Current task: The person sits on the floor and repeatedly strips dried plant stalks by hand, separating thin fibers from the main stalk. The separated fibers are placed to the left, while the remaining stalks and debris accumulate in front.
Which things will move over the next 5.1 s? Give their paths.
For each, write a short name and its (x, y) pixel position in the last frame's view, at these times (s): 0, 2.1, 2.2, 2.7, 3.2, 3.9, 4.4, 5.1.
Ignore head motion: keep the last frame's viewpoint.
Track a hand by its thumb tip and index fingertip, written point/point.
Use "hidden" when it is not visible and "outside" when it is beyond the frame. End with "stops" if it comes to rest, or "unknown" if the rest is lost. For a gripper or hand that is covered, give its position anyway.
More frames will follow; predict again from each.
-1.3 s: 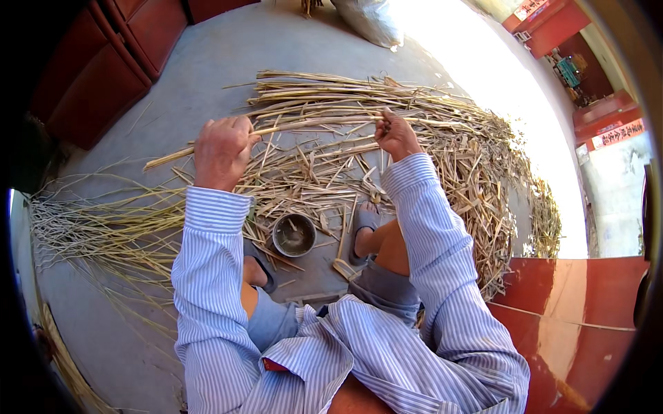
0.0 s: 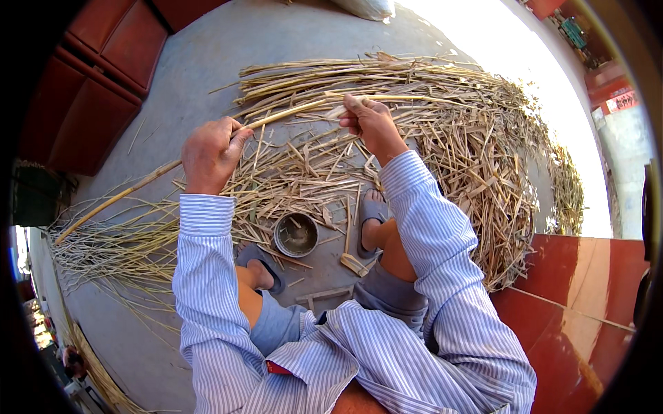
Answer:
long dried reed stalk: (280, 115) (254, 130) (247, 139) (233, 149) (223, 145) (210, 175) (227, 171) (231, 172)
left hand: (250, 130)/(237, 132) (249, 138)/(241, 133) (273, 134)/(265, 133) (263, 134)/(252, 138) (247, 137)/(238, 139) (208, 186)/(202, 184) (245, 158)/(234, 161) (247, 165)/(239, 166)
right hand: (352, 95)/(348, 105) (338, 93)/(334, 102) (308, 102)/(304, 112) (341, 89)/(337, 95) (312, 112)/(313, 119) (346, 87)/(338, 91) (306, 94)/(304, 104) (290, 108)/(282, 112)

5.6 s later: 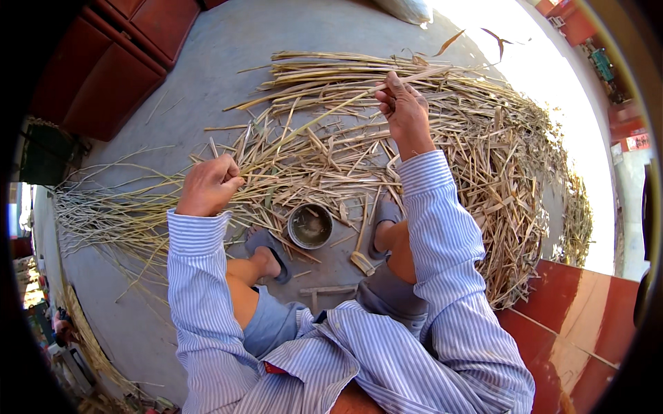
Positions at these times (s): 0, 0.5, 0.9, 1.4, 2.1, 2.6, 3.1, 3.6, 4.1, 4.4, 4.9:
long dried reed stalk: (247, 169) (263, 138) (274, 140) (269, 137) (286, 135) (259, 148) (248, 156) (251, 164) (238, 170) (230, 169) (225, 182)
left hand: (242, 181)/(231, 176) (272, 137)/(265, 138) (295, 136)/(284, 137) (287, 134)/(278, 132) (308, 128)/(296, 127) (272, 147)/(265, 145) (257, 154)/(249, 153) (259, 161)/(251, 160) (260, 161)/(252, 159) (257, 155)/(245, 154) (265, 162)/(254, 158)
right hand: (394, 73)/(386, 80) (406, 76)/(395, 81) (343, 98)/(336, 102) (387, 83)/(379, 89) (359, 93)/(352, 101) (394, 85)/(385, 86) (424, 84)/(420, 89) (395, 102)/(394, 101) (414, 120)/(418, 119) (484, 153)/(480, 153) (391, 93)/(386, 95)

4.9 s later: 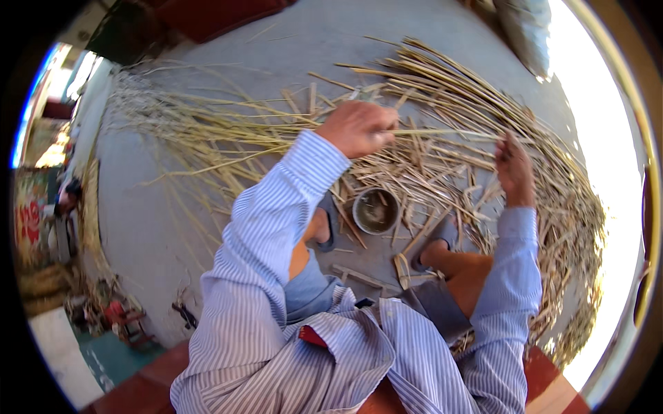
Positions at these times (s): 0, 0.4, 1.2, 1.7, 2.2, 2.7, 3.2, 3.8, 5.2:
long dried reed stalk: (342, 137) (289, 130) (262, 139) hidden hidden hidden hidden hidden hidden
long dried reed stalk: hidden hidden hidden hidden (466, 132) (459, 144) (488, 122) (459, 121) (455, 120)
left hand: (393, 138)/(382, 129) (345, 122)/(345, 122) (353, 148)/(353, 143) (337, 154)/(336, 138) (351, 170)/(359, 151) (356, 180)/(366, 161) (387, 143)/(398, 124) (395, 112)/(390, 101) (407, 66)/(396, 61)
right hand: (511, 135)/(505, 134) (520, 189)/(519, 190) (323, 151)/(323, 153) (410, 185)/(412, 184) (369, 216)/(369, 214) (445, 158)/(443, 161) (456, 129)/(455, 129) (476, 124)/(466, 125) (458, 120)/(452, 119)

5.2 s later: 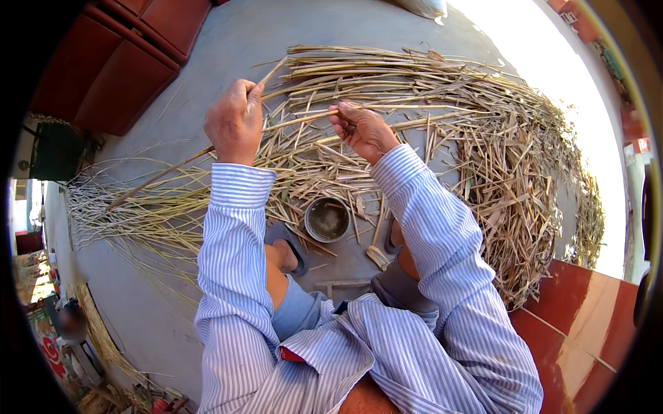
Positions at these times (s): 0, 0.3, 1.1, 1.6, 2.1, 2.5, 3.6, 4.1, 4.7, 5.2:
long dried reed stalk: (300, 119) (266, 124) (296, 107) (277, 124) (274, 127) (271, 125) (298, 122) (303, 114) (329, 115) (275, 132)
left hand: (261, 89)/(252, 89) (294, 118)/(282, 113) (248, 123)/(241, 121) (271, 119)/(266, 122) (307, 123)/(298, 117) (289, 124)/(279, 124) (260, 138)/(252, 138) (279, 128)/(268, 128) (310, 122)/(297, 125) (269, 139)/(262, 136)
right hand: (342, 104)/(337, 107) (343, 101)/(337, 106) (399, 86)/(391, 89) (369, 98)/(361, 100) (344, 103)/(336, 107) (378, 91)/(372, 97) (446, 84)/(434, 85) (404, 82)/(399, 89) (361, 91)/(352, 90) (426, 75)/(418, 69)

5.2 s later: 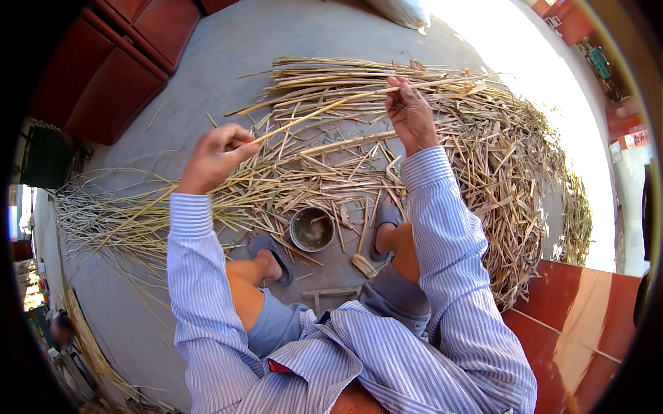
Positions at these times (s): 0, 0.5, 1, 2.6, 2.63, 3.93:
long dried reed stalk: (261, 139) (276, 139) (282, 141) (267, 156) (266, 156) (248, 165)
left hand: (254, 147)/(248, 144) (292, 137)/(283, 137) (296, 139)/(285, 139) (273, 158)/(259, 166) (273, 158)/(258, 167) (260, 164)/(255, 168)
right hand: (407, 83)/(399, 78) (336, 103)/(330, 103) (336, 99)/(330, 106) (329, 95)/(321, 98) (330, 96)/(321, 97) (402, 83)/(395, 86)

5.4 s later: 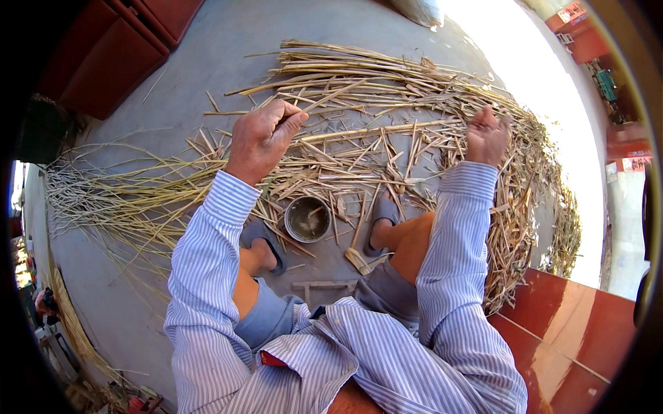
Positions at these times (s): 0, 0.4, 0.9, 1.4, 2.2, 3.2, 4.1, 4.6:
long dried reed stalk: (264, 137) (271, 137) (271, 139) (198, 215) (170, 202) hidden hidden hidden
thick dried reed stalk: (378, 129) (378, 129) (378, 129) (378, 129) (378, 129) (359, 120) (329, 127) (354, 126)
left hand: (302, 117)/(295, 116) (301, 127)/(296, 132) (294, 136)/(284, 133) (263, 203)/(258, 197) (242, 201)/(238, 198) (279, 230)/(281, 206) (274, 133)/(264, 129) (313, 126)/(307, 121)
right hand: (489, 105)/(478, 99) (371, 86)/(360, 86) (430, 83)/(422, 90) (466, 143)/(466, 148) (393, 134)/(397, 137) (358, 132)/(358, 134) (366, 99)/(356, 105) (377, 100)/(367, 105)

